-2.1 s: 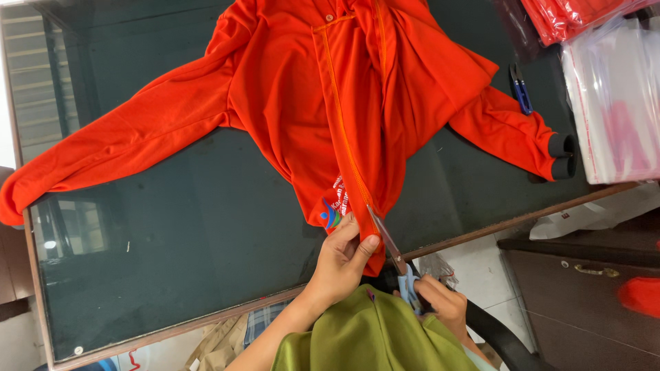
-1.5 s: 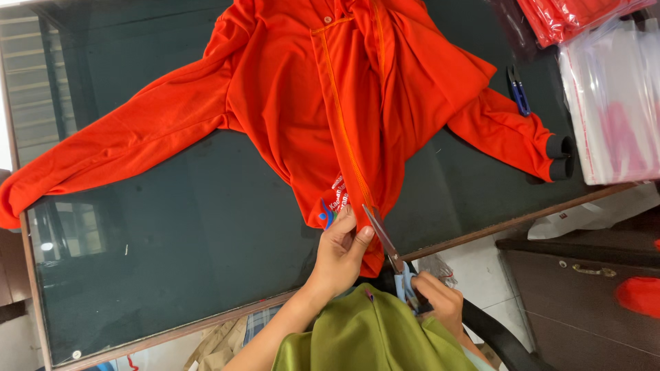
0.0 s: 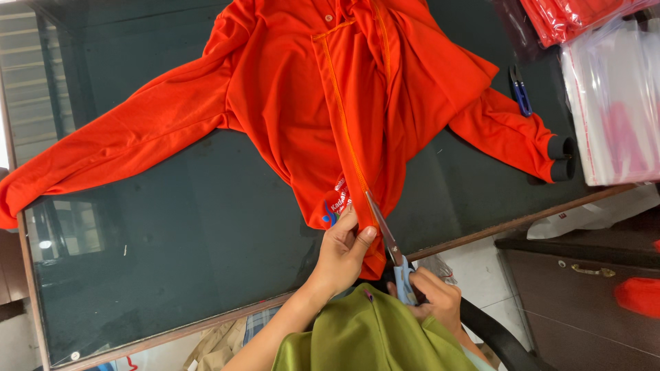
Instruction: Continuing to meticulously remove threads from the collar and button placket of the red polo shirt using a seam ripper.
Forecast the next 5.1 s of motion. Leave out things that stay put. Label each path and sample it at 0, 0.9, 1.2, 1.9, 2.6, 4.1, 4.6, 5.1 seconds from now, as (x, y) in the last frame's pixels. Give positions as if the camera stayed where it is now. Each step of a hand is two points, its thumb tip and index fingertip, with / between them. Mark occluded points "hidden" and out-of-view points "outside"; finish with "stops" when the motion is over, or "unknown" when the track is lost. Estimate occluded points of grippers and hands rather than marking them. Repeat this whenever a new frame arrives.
scissors with light blue handles: (396, 254) (394, 252) (394, 253) (395, 249) (467, 226) (457, 217) (479, 127) outside
left hand: (374, 231)/(382, 226) (374, 229)/(381, 208) (373, 228)/(375, 200) (373, 231)/(379, 207) (269, 205)/(250, 176) (313, 250)/(316, 259) unknown
right hand: (393, 287)/(410, 304) (383, 288)/(409, 303) (381, 290)/(406, 300) (393, 283)/(416, 304) (438, 272)/(441, 271) (428, 253)/(430, 248) (434, 170)/(445, 165) (367, 23)/(392, 20)

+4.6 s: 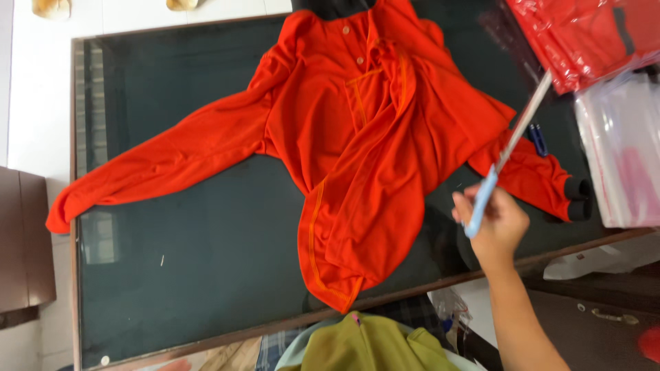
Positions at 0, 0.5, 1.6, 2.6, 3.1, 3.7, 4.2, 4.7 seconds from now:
red long-sleeved polo shirt: (363, 139) (357, 142) (368, 140) (364, 159) (345, 164) (330, 158) (338, 142) (328, 151)
scissors with light blue handles: (499, 165) (427, 9) (572, 84) (574, 180) (442, 182) (607, 211) (469, 226) (436, 242)
right hand: (455, 202)/(466, 199) (395, 66)/(418, 64) (525, 93)/(557, 75) (514, 216)/(530, 209) (458, 228)/(461, 219) (565, 289)/(564, 270) (437, 268)/(447, 265) (402, 298)/(413, 289)

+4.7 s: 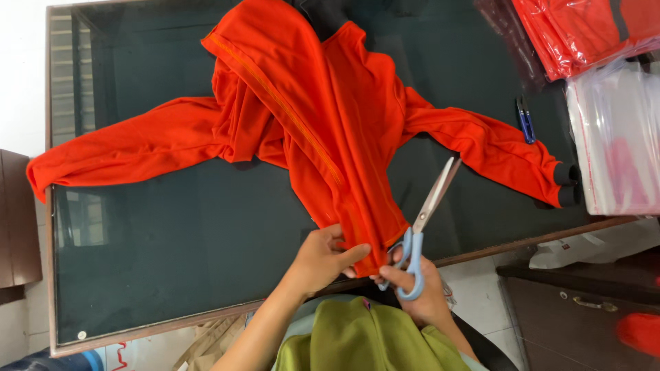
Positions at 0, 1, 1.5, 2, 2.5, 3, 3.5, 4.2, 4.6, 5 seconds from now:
scissors with light blue handles: (420, 222) (435, 211) (420, 314) (416, 304) (413, 304) (407, 302) (408, 300) (407, 298) (401, 298) (397, 293)
left hand: (370, 251)/(372, 247) (361, 283)/(353, 260) (364, 272)/(369, 266) (364, 275)/(370, 268) (364, 278)/(366, 259) (368, 281)/(372, 264) (368, 280)/(374, 270) (367, 278)/(374, 271) (363, 274)/(370, 267) (361, 275)/(372, 265)
right hand: (384, 276)/(396, 267) (397, 267)/(411, 263) (451, 335)/(449, 340) (430, 332)/(441, 338) (429, 340)/(435, 337) (419, 334)/(429, 338) (420, 331)/(431, 341) (426, 324)/(430, 339) (423, 321)/(425, 338) (419, 319)/(420, 333)

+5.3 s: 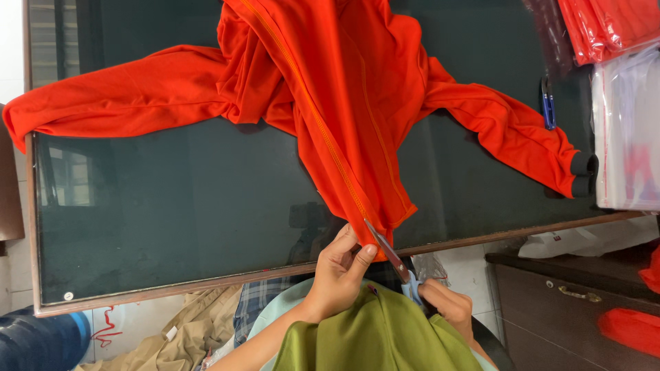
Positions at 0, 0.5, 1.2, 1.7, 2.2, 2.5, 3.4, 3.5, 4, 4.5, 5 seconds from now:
red long-sleeved polo shirt: (329, 95) (327, 93) (324, 92) (323, 90) (320, 90) (319, 90) (317, 89) (316, 89) stops
scissors with light blue handles: (402, 270) (400, 267) (399, 259) (393, 258) (388, 249) (389, 247) (379, 237) (378, 237) (377, 236) (370, 227) (371, 223)
left hand: (373, 251)/(384, 242) (371, 237)/(369, 253) (371, 241)/(380, 232) (358, 227)/(366, 231) (360, 230)/(370, 226) (350, 219)/(360, 228) (351, 223)/(360, 210) (352, 223)/(360, 210) (336, 203)/(343, 212) (339, 208)/(350, 201) (328, 195)/(339, 196)
right hand: (425, 302)/(424, 315) (418, 298)/(426, 313) (407, 289)/(425, 305) (403, 287)/(415, 295) (412, 277)/(412, 287) (393, 278)/(411, 286) (373, 270)/(397, 273) (376, 268)/(401, 277) (373, 269)/(399, 274) (364, 261)/(390, 263) (371, 254)/(399, 268)

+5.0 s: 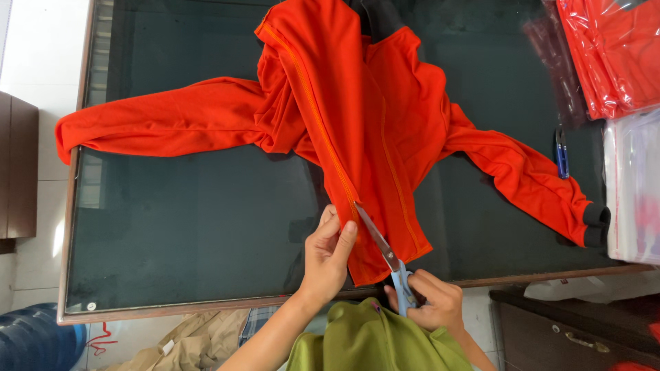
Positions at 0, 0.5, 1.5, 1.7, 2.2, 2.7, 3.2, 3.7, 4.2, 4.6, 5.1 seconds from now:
scissors with light blue handles: (391, 259) (384, 258) (380, 254) (379, 252) (380, 254) (376, 248) (375, 249) (371, 245) (373, 242) (368, 243) (368, 238)
left hand: (355, 231)/(365, 233) (357, 240)/(368, 228) (349, 237)/(362, 229) (350, 238)/(360, 226) (340, 225)/(348, 237) (342, 232)/(355, 223) (333, 220)/(343, 224) (336, 229)/(348, 213) (330, 221)/(339, 228) (330, 223)/(343, 213) (329, 223)/(339, 211)
right hand: (389, 289)/(416, 306) (375, 293)/(402, 296) (370, 294)/(401, 294) (371, 289)/(399, 293) (374, 291)/(398, 295) (368, 286)/(401, 290) (367, 286)/(407, 295) (361, 286)/(399, 285) (371, 274)/(400, 286) (360, 284)/(396, 284) (369, 269)/(400, 282)

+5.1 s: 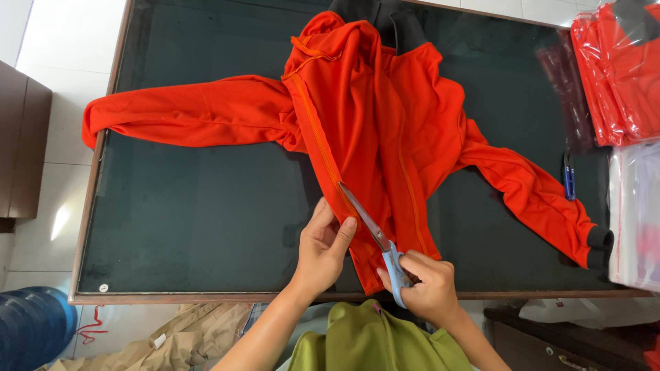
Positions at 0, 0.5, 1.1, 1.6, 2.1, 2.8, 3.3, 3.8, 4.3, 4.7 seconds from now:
left hand: (351, 223)/(360, 213) (348, 220)/(360, 213) (341, 215)/(348, 226) (346, 218)/(356, 214) (341, 212)/(351, 204) (349, 219)/(358, 206) (349, 218)/(360, 211) (354, 223)/(362, 210) (346, 217)/(356, 213) (349, 223)/(359, 210)
right hand: (381, 273)/(411, 288) (368, 285)/(403, 285) (375, 275)/(403, 286) (367, 283)/(395, 279) (372, 282)/(398, 283) (377, 270)/(406, 283) (370, 287)/(396, 280) (380, 272)/(408, 283) (370, 288)/(395, 279) (374, 277)/(406, 283)

